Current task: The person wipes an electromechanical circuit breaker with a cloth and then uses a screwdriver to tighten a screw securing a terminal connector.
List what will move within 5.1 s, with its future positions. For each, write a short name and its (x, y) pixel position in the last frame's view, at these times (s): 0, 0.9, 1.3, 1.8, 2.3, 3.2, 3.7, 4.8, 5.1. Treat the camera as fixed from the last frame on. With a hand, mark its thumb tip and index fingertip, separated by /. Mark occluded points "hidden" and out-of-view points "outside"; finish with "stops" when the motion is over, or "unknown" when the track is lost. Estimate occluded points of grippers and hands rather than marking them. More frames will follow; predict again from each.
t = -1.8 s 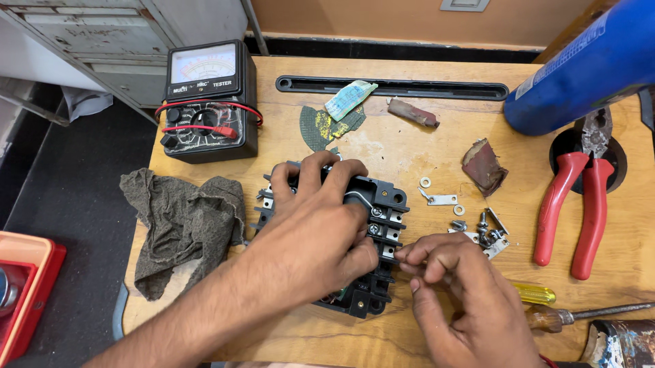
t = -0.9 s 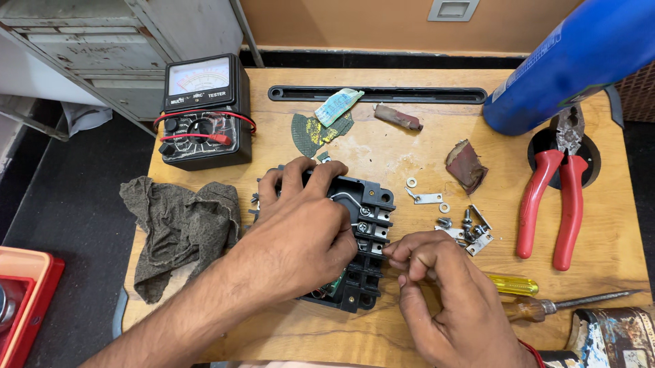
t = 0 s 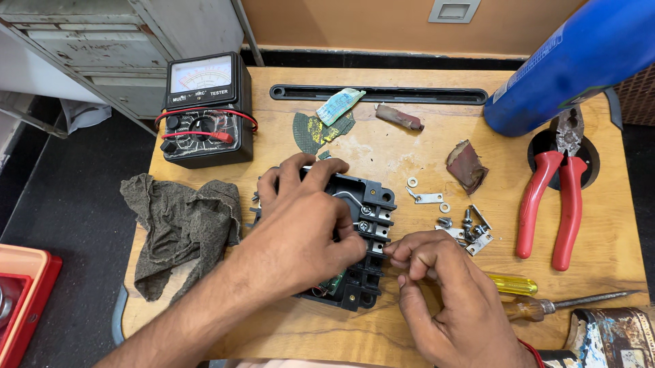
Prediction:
terminal screw with square washer: hidden (386, 273) (393, 280) (370, 271) (346, 245) (351, 246) (349, 247) (401, 275) (403, 275)
left hand: (351, 246)/(339, 241) (380, 284)/(376, 267) (386, 297)/(381, 281) (367, 289)/(359, 280) (337, 257)/(339, 248) (335, 259)/(341, 253) (338, 262)/(339, 249) (390, 289)/(391, 276) (397, 291)/(396, 270)
right hand: (407, 286)/(417, 276) (388, 282)/(394, 261) (393, 281)/(400, 264) (389, 277)/(401, 267) (407, 276)/(404, 269) (407, 281)/(409, 275) (407, 283)/(409, 276) (413, 278)/(420, 263) (416, 278)/(418, 260)

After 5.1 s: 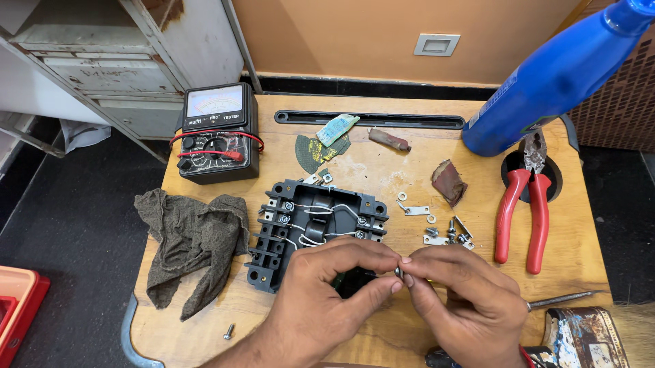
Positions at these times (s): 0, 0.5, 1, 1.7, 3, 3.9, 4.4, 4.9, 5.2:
terminal screw with square washer: (399, 272) (391, 267) hidden hidden (359, 253) (356, 251) (364, 253) stops
left hand: (394, 284)/(393, 266) (378, 278)/(377, 268) (335, 262)/(340, 254) (338, 254)/(340, 241) (335, 264)/(354, 250) (341, 261)/(348, 251) (337, 270)/(359, 252) (331, 272)/(353, 250) (344, 265)/(350, 250)
right hand: (410, 277)/(412, 259) (402, 277)/(412, 262) (390, 278)/(392, 265) (397, 278)/(404, 268) (398, 280)/(406, 273) (400, 279)/(410, 272) (400, 280)/(408, 272) (399, 281)/(407, 273) (400, 281)/(403, 269)

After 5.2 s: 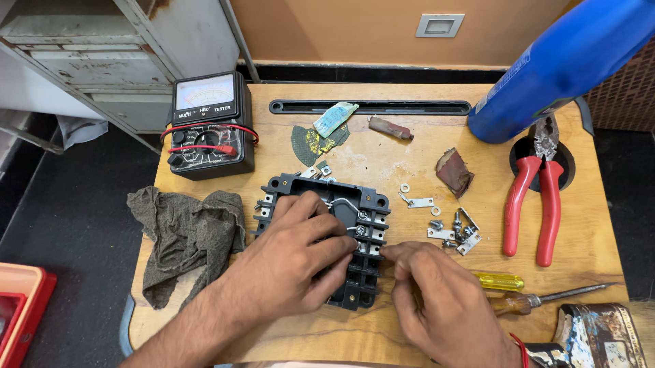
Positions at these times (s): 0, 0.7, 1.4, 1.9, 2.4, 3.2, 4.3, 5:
yellow-handled screwdriver: (493, 280) (493, 280) (493, 280) (493, 280) (493, 280) (493, 280) (461, 254) (428, 246)
terminal screw with square washer: (361, 247) (363, 246) (364, 249) (358, 249) (361, 252) (354, 245) (349, 249) (346, 251)
left hand: (343, 264)/(348, 249) (352, 262)/(351, 251) (351, 266)/(353, 250) (343, 264)/(349, 249) (319, 260)/(331, 244) (316, 273)/(331, 249) stops
right hand: (401, 279)/(404, 268) (407, 280)/(399, 267) (403, 295)/(373, 249) (404, 297)/(368, 249) (398, 293)/(370, 252) (391, 290)/(366, 247) (483, 277)/(479, 244) (460, 268)/(435, 237)

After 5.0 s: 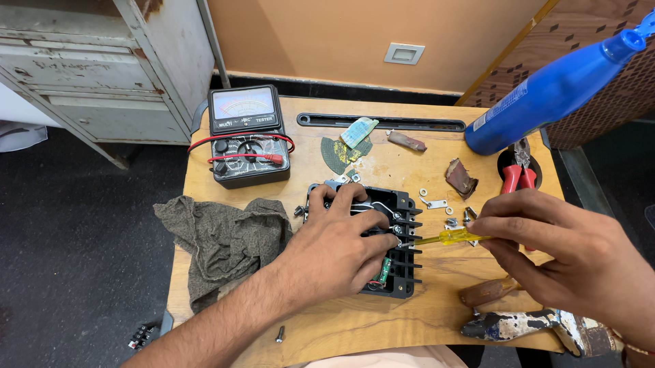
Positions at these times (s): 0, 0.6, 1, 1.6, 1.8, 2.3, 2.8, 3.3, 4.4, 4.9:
yellow-handled screwdriver: (463, 235) (443, 228) (445, 235) (447, 240) (445, 239) (429, 226) (440, 231) (433, 228) (450, 229) (454, 228)
right hand: (496, 249)/(477, 225) (460, 255)/(451, 216) (448, 271)/(458, 232) (450, 272)/(464, 237) (438, 263)/(472, 233) (430, 246)/(431, 214) (433, 256)/(466, 228) (446, 267)/(440, 221) (434, 254)/(473, 223) (438, 249)/(463, 218)

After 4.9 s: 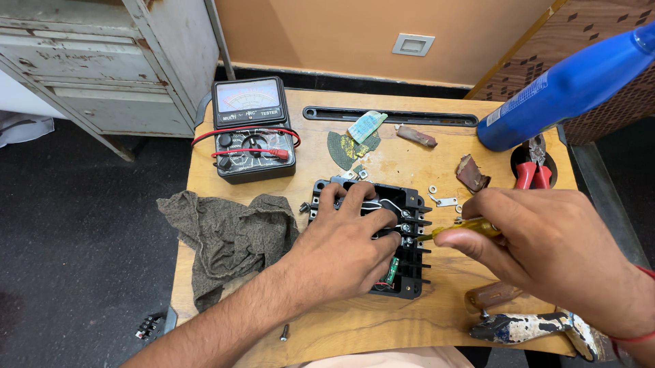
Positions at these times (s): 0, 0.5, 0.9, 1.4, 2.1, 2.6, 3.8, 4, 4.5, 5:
yellow-handled screwdriver: (467, 228) (482, 227) (479, 236) (492, 226) (507, 230) (515, 227) (474, 244) (464, 251) (443, 264) (456, 252)
terminal screw with square washer: (407, 241) (409, 240) (411, 244) (420, 236) (423, 233) (427, 238) (424, 239) (423, 237) (410, 246) (410, 249)
left hand: (385, 263)/(385, 245) (384, 257)/(388, 244) (387, 252)/(397, 242) (406, 246)/(409, 235) (412, 244)/(413, 232) (413, 247)/(415, 239) (412, 245)/(410, 224) (389, 249)/(385, 234) (388, 243)/(389, 233) (387, 238)/(389, 220)
right hand: (449, 249)/(476, 218) (497, 212)/(490, 214) (505, 223)/(486, 223) (527, 207)/(506, 210) (545, 211)/(530, 215) (523, 227)/(511, 214) (434, 250)/(430, 229) (435, 257)/(430, 239) (441, 272)/(422, 251) (430, 260)/(422, 247)

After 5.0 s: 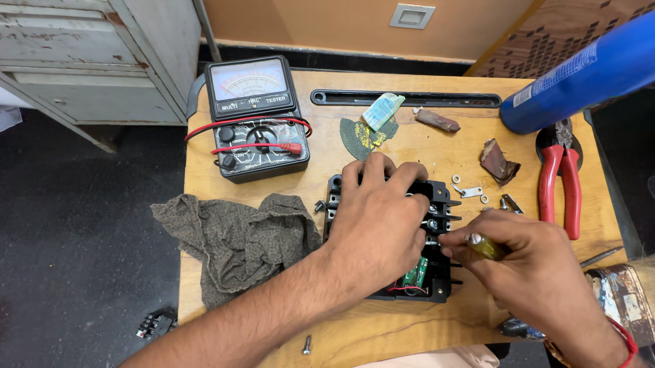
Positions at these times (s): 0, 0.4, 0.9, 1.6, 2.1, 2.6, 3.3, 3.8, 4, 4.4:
yellow-handled screwdriver: (485, 246) (496, 243) (489, 237) (485, 244) (475, 227) (482, 219) (479, 229) (479, 219) (533, 193) (518, 215)
right hand: (455, 255)/(446, 241) (453, 251)/(456, 240) (456, 247)/(449, 241) (456, 258)/(451, 243) (453, 247)/(455, 236) (456, 244)/(466, 233) (456, 246)/(456, 234) (451, 238)/(459, 225) (555, 177)/(523, 182) (560, 205)/(520, 205)

